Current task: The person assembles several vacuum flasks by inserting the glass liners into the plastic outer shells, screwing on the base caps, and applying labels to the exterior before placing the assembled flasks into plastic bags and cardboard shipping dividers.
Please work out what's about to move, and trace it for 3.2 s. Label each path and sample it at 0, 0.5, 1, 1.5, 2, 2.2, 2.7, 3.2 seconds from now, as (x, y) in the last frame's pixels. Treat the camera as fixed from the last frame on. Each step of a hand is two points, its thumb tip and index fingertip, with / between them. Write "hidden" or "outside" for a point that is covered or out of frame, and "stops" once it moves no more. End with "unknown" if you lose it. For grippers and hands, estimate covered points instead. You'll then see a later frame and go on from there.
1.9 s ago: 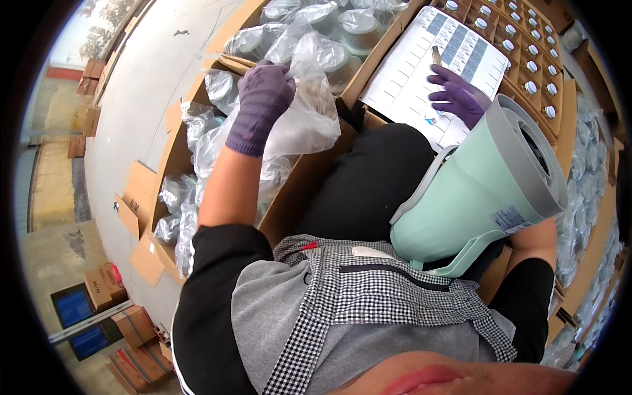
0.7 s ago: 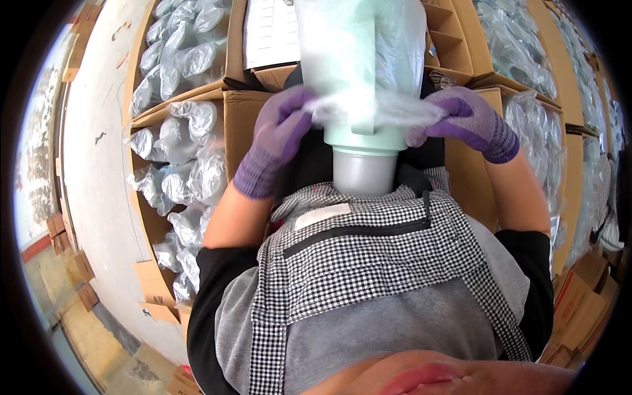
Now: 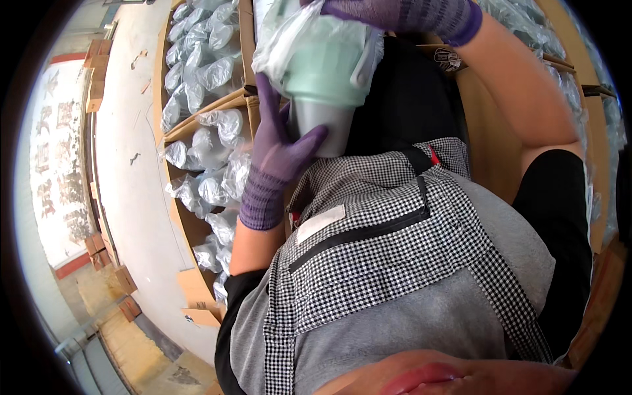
mint green vacuum flask: (326, 54) (322, 50) (321, 54) (295, 79) (305, 90) (317, 93) (323, 84) (324, 80)
clear plastic bag: (316, 30) (316, 23) (323, 28) (289, 18) (307, 49) (320, 59) (318, 44) (323, 40)
left hand: (329, 133)/(266, 74) (300, 141)/(284, 89) (308, 158)/(275, 107) (278, 193)/(274, 143) (263, 190)/(291, 164) (273, 199)/(294, 163) (313, 175)/(282, 118) (310, 168)/(270, 124)
right hand: (330, 10)/(310, 7) outside (395, 7)/(388, 2) (362, 25)/(357, 8) (384, 102)/(382, 99) (398, 86)/(389, 82) (374, 65)/(360, 50) (385, 65)/(391, 74)

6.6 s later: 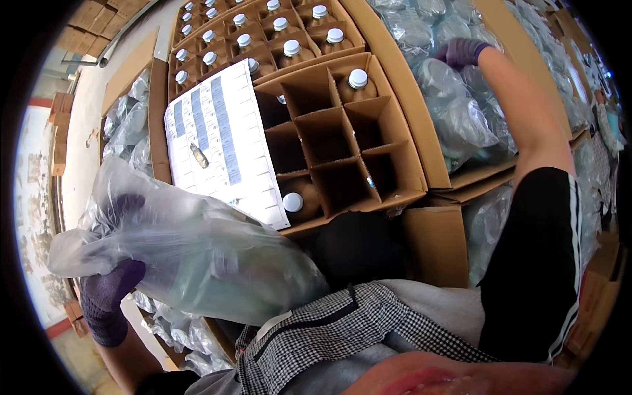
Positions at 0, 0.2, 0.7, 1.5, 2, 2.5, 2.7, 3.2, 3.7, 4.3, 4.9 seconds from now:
mint green vacuum flask: (212, 265) (207, 276) (209, 279) (214, 284) (217, 287) (222, 289) (241, 270) (386, 56) (442, 54) (416, 63) (419, 77)
clear plastic bag: (188, 252) (188, 267) (189, 274) (197, 279) (199, 284) (212, 288) (242, 271) (381, 52) (439, 51) (419, 59) (424, 70)
light blue flask shell: (441, 84) (433, 85) (439, 85) (437, 91) (433, 61) (466, 54) (541, 66) (517, 174) (531, 195) (527, 189) (526, 190)
clear plastic bag: (441, 81) (432, 82) (439, 82) (437, 87) (436, 54) (471, 56) (552, 77) (516, 174) (528, 194) (523, 188) (521, 188)
left hand: (133, 266)/(130, 228) (129, 287)/(118, 235) (130, 299)/(115, 242) (127, 291)/(117, 246) (129, 304)/(120, 258) (151, 341)/(138, 314) (182, 357)/(189, 328) (241, 61)/(249, 48) (458, 51)/(453, 39) (434, 45)/(425, 32) (427, 76)/(423, 54)
right hand: (440, 66)/(431, 64) (434, 79)/(432, 74) (425, 63)/(425, 49) (442, 88)/(437, 73) (451, 87)/(453, 84) (513, 67)/(522, 57) (558, 100)/(565, 95) (531, 240)/(535, 233) (538, 256)/(551, 265) (536, 250)/(550, 259) (534, 258)/(547, 265)

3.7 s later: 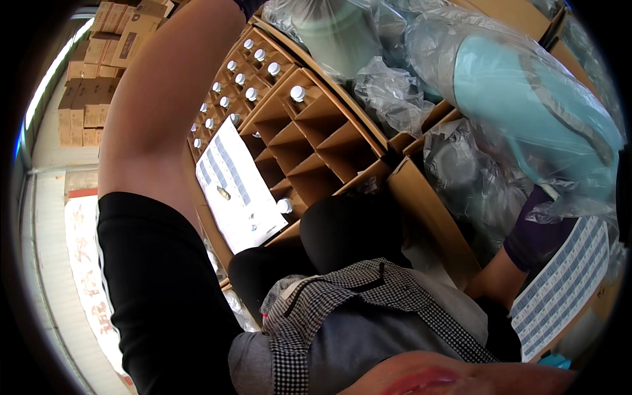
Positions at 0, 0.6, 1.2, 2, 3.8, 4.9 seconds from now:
mint green vacuum flask: (336, 35) (331, 54) (350, 61) (327, 64) stops
clear plastic bag: (331, 35) (331, 50) (350, 52) (328, 59) stops
light blue flask shell: (523, 109) (514, 104) (519, 106) (257, 210) (270, 281) (251, 281)
clear plastic bag: (513, 109) (505, 105) (511, 108) (264, 213) hidden (316, 265)
grey base cap: hidden hidden hidden (137, 180) (221, 263) (186, 193)
left hand: (342, 24)/(340, 15) (330, 32)/(323, 24) (352, 56)/(344, 39) (117, 213)/(132, 175) (196, 309)/(196, 299) (202, 200)/(196, 189)
right hand: (549, 179)/(570, 185) (541, 171)/(562, 176) (548, 184)/(569, 188) (313, 223)/(298, 193) (221, 241)/(207, 199) (195, 191)/(190, 173)

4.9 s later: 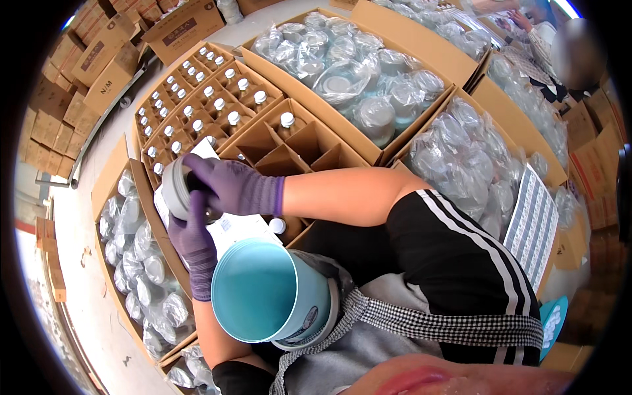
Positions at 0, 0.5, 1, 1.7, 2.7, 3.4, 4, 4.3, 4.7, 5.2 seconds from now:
light blue flask shell: (276, 296) (276, 296) (276, 296) (276, 296) (276, 296) (297, 288) (289, 294) (289, 294) (289, 294) (297, 308)
grey base cap: (183, 188) (212, 176) (227, 221) (221, 226) (221, 226) (221, 226) (186, 217) (174, 241) (213, 306) (233, 312)
silvered glass liner: (287, 125) (287, 125) (287, 125) hidden (249, 265) (261, 293) (262, 284) (262, 284) (262, 284) hidden
left hand: (205, 197)/(193, 187) (224, 199)/(204, 180) (202, 221)/(193, 225) (181, 169)/(212, 162) (286, 324)/(206, 246) (263, 327)/(232, 268) (169, 239)/(172, 233) (175, 228)/(158, 207) (195, 348)/(160, 281) (254, 355)/(215, 276)
right hand: (199, 185)/(193, 163) (212, 172)/(203, 182) (287, 135)/(294, 120) (192, 181)/(174, 173) (304, 307)/(246, 220) (267, 237)/(238, 207) (191, 216)/(187, 202) (175, 179)/(163, 185) (277, 153)/(246, 160) (239, 248)/(214, 242)

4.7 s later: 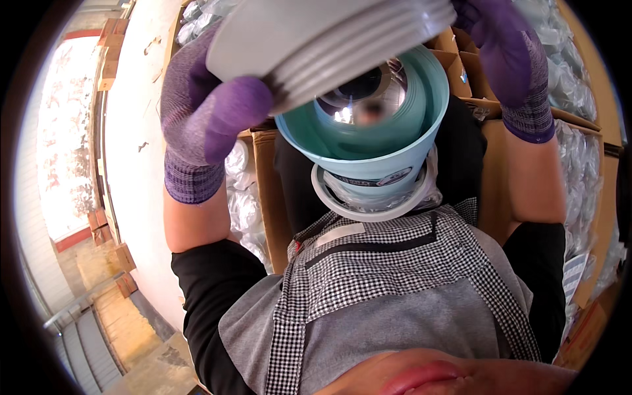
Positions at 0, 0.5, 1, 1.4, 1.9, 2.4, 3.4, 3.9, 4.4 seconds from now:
light blue flask shell: (367, 143) (368, 155) (364, 132) (368, 137) (382, 185) (358, 132) (357, 138) (380, 179) (349, 131)
grey base cap: (331, 44) (352, 72) (368, 54) (375, 67) (329, 48) (369, 60) (363, 68) (317, 55) (348, 60)
left hand: (240, 104)/(248, 20) (308, 163)/(334, 40) (342, 55)/(350, 34) (322, 64)/(340, 40) (454, 71)/(433, 26) (301, 50)/(331, 30) (239, 56)/(316, 40) (446, 90)/(409, 29) (274, 53)/(298, 17)
right hand: outside (417, 15)/(367, 3) (403, 19)/(373, 23) (410, 33)/(384, 41) (363, 14)/(319, 25) (404, 20)/(375, 24) (394, 34)/(379, 30) (367, 28)/(322, 17) (371, 43)/(335, 42)

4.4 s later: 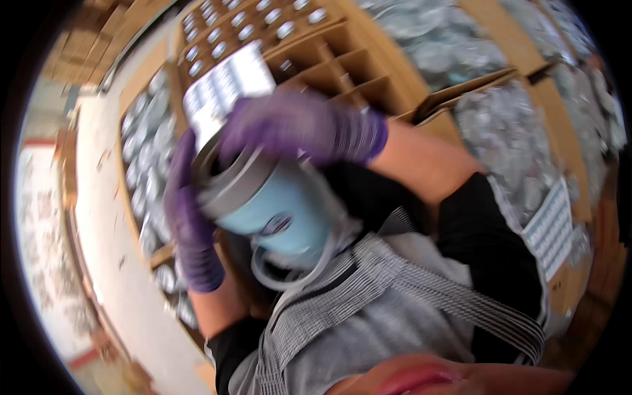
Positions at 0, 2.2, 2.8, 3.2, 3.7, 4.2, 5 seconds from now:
light blue flask shell: (281, 212) (335, 237) (292, 236) (227, 246) (284, 210) (297, 210) (294, 193)
grey base cap: (235, 173) (358, 219) (323, 187) (230, 188) (261, 150) (260, 146) (256, 133)
small metal blade: hidden (223, 123) (223, 123) (255, 134) (348, 170) (331, 178) (419, 137)
left hand: (184, 185)/(196, 137) (288, 150)/(325, 125) (269, 158)/(304, 126) (215, 207)/(220, 144) (277, 181)/(239, 127) (272, 156)/(245, 130) (212, 176)/(207, 132)
right hand: (247, 150)/(225, 156) (369, 236)/(335, 245) (219, 98)/(227, 92) (242, 103)/(246, 93) (364, 160)/(350, 141) (330, 193)/(338, 168) (410, 136)/(429, 141)

